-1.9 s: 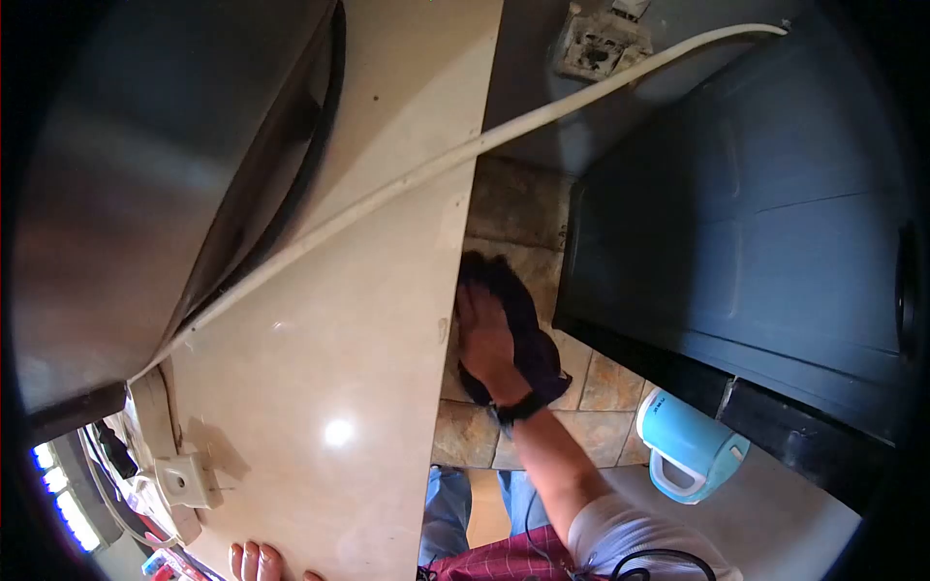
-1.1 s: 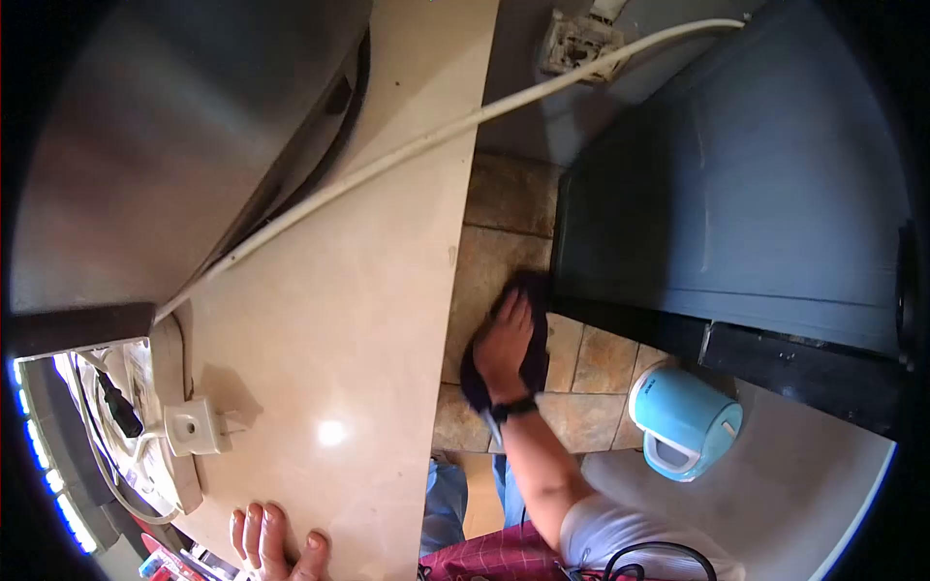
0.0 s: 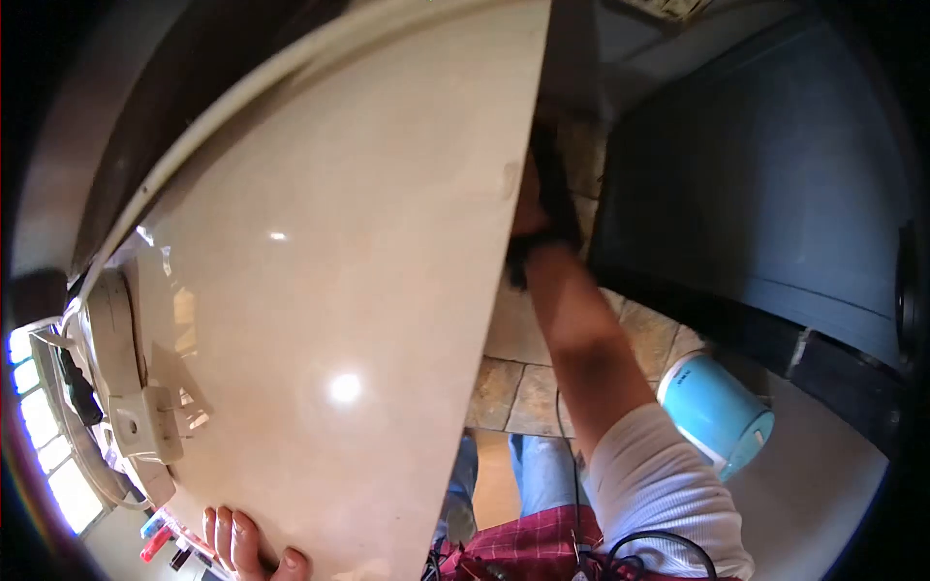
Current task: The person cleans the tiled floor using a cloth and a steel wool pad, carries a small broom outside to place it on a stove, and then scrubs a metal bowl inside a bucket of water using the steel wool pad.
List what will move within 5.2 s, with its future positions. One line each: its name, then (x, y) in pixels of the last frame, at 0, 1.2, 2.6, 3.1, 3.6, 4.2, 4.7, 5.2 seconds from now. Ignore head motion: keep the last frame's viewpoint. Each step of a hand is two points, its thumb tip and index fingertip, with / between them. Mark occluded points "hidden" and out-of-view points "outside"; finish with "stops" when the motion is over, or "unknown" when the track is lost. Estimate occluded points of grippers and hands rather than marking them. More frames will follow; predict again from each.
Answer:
dark purple cloth: (546, 167) (617, 359) hidden hidden (639, 362) stops
steel wool pad: hidden hidden hidden hidden hidden outside (536, 151) hidden
left hand: outside/(293, 540) outside unknown
right hand: (482, 169)/(487, 134) (566, 437)/(569, 418) unknown

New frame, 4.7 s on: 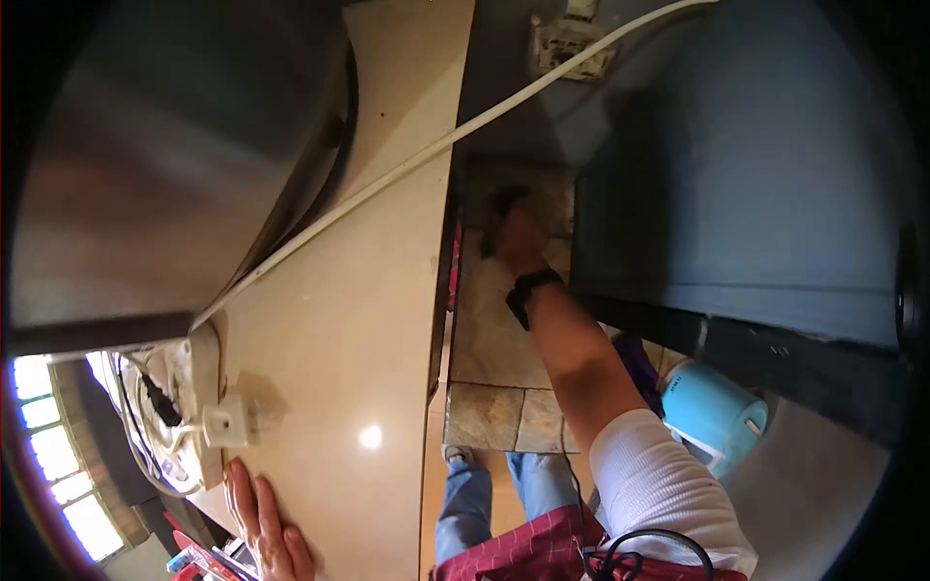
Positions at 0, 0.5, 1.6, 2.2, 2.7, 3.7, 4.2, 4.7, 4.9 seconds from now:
steel wool pad: (504, 214) hidden (552, 164) (520, 169) (522, 167) (476, 326) (475, 310) (473, 280) (471, 382)
right hand: (498, 217)/(512, 214) (463, 185)/(472, 177) (551, 184)/(574, 167) (523, 175)/(525, 175) (520, 181)/(528, 178) (470, 331)/(472, 327) (466, 323)/(469, 319) (471, 289)/(471, 288) (476, 369)/(475, 358)

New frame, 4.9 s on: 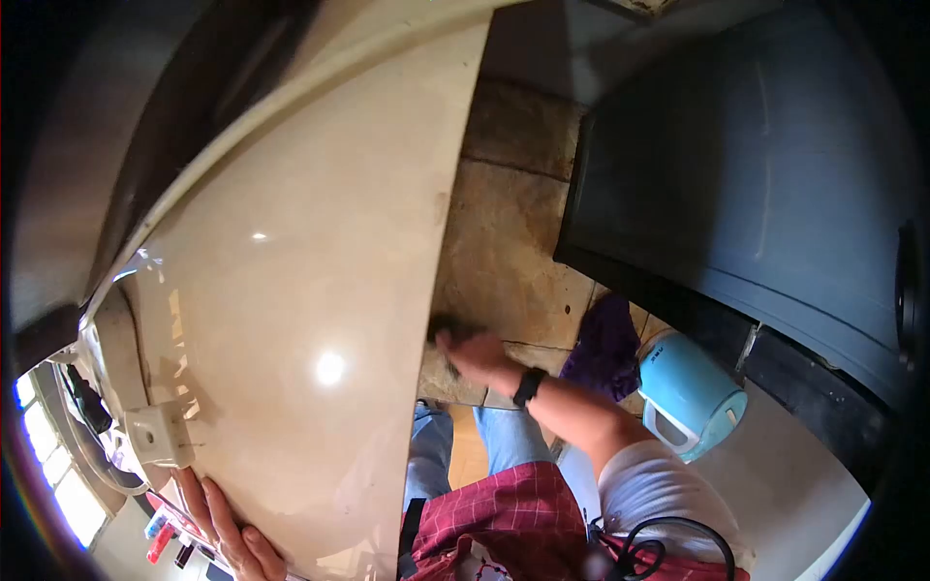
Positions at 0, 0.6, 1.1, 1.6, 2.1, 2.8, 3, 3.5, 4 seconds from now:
steel wool pad: (446, 338) (514, 226) (525, 246) (524, 267) (521, 145) (493, 112) (485, 102) (473, 103) hidden
right hand: (447, 316)/(446, 302) (517, 232)/(543, 213) (532, 237)/(552, 226) (528, 265)/(552, 248) (527, 153)/(536, 147) (482, 113)/(485, 110) (493, 105)/(500, 100) (473, 104)/(482, 104) (458, 103)/(464, 82)

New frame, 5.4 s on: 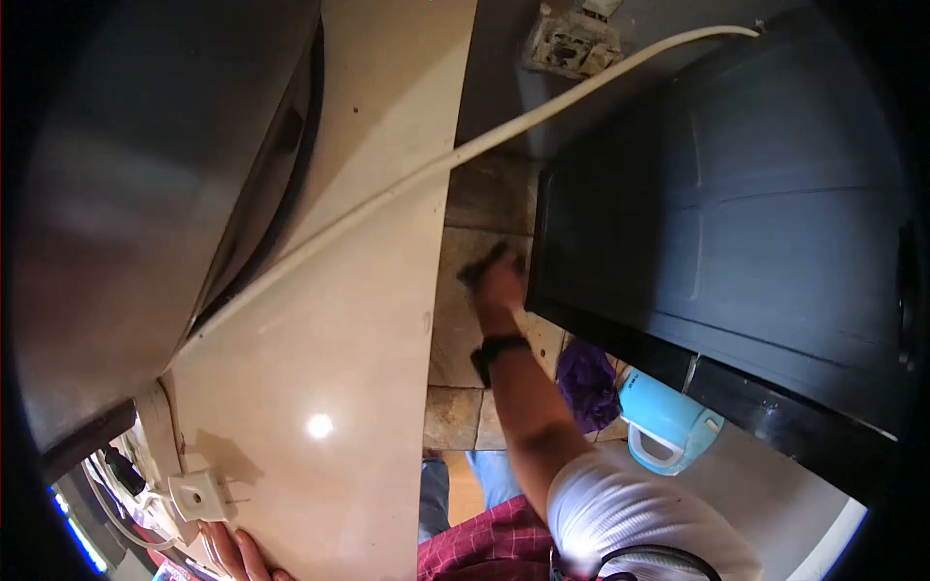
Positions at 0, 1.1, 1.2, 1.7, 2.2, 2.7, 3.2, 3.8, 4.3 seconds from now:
steel wool pad: (487, 263) (441, 352) (435, 288) (477, 265) (490, 233) (502, 213) (496, 234) (514, 349) (498, 325)
right hand: (494, 253)/(514, 239) (417, 348)/(414, 331) (416, 295)/(415, 277) (466, 271)/(485, 253) (494, 255)/(507, 234) (506, 231)/(519, 212) (498, 241)/(511, 222) (519, 343)/(524, 337) (507, 330)/(510, 318)

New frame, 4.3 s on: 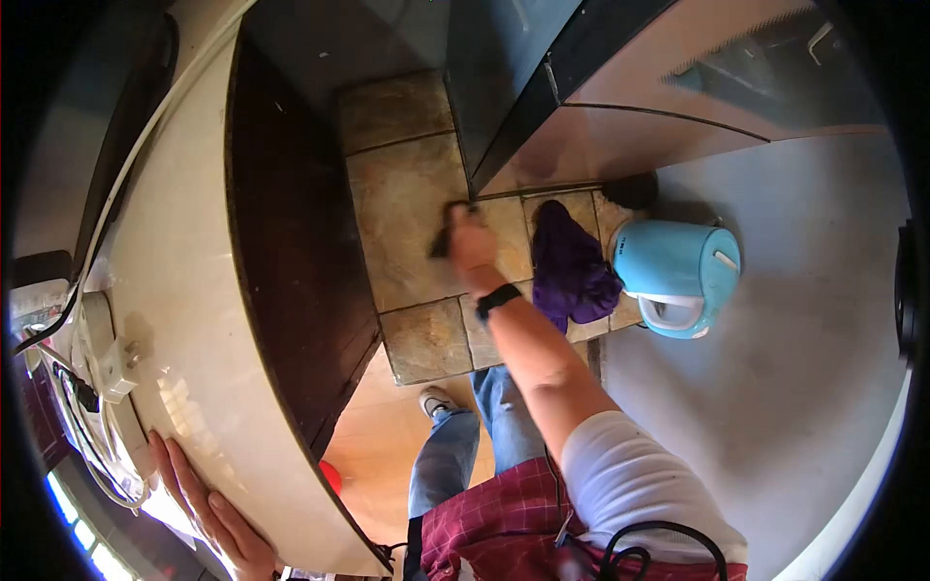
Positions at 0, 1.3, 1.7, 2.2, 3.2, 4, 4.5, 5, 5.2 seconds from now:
steel wool pad: (452, 228) (564, 205) (523, 232) (400, 222) (431, 361) (464, 311) (443, 266) (411, 259) (370, 130)
right hand: (463, 231)/(462, 218) (570, 198)/(580, 195) (520, 232)/(525, 226) (401, 224)/(398, 212) (437, 356)/(435, 351) (469, 312)/(472, 310) (450, 274)/(450, 264) (416, 256)/(417, 246) (376, 137)/(379, 127)

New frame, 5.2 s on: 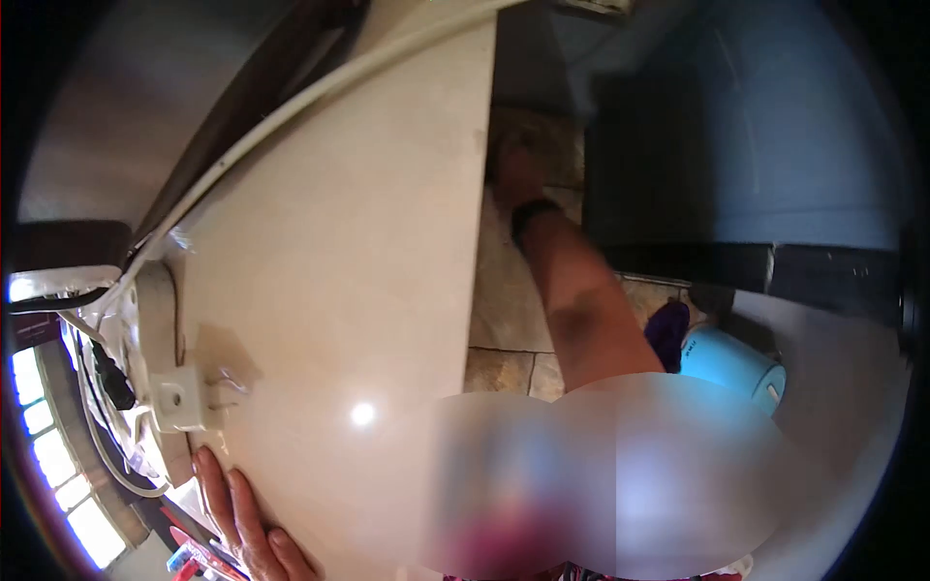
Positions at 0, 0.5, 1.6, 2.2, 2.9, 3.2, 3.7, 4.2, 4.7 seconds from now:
dark purple cloth: (667, 331) (667, 331) (667, 331) (667, 331) (667, 331) (667, 331) (667, 331) (667, 331) (628, 380)
steel wool pad: (500, 154) (530, 113) (568, 128) (559, 151) (525, 259) (532, 352) (600, 410) (615, 322) (612, 314)
left hand: (271, 529)/(232, 465) (267, 524)/(229, 461) (268, 529)/(227, 461) (267, 526)/(227, 463) (268, 534)/(229, 471) (268, 537)/(229, 473) (273, 549)/(233, 490) (275, 548)/(235, 487) (268, 542)/(230, 488)
right hand: (504, 164)/(509, 154) (520, 124)/(530, 118) (565, 114)/(571, 131) (553, 156)/(566, 148) (532, 253)/(537, 247) (541, 347)/(547, 346) (629, 409)/(618, 394) (634, 344)/(652, 332) (633, 386)/(659, 368)

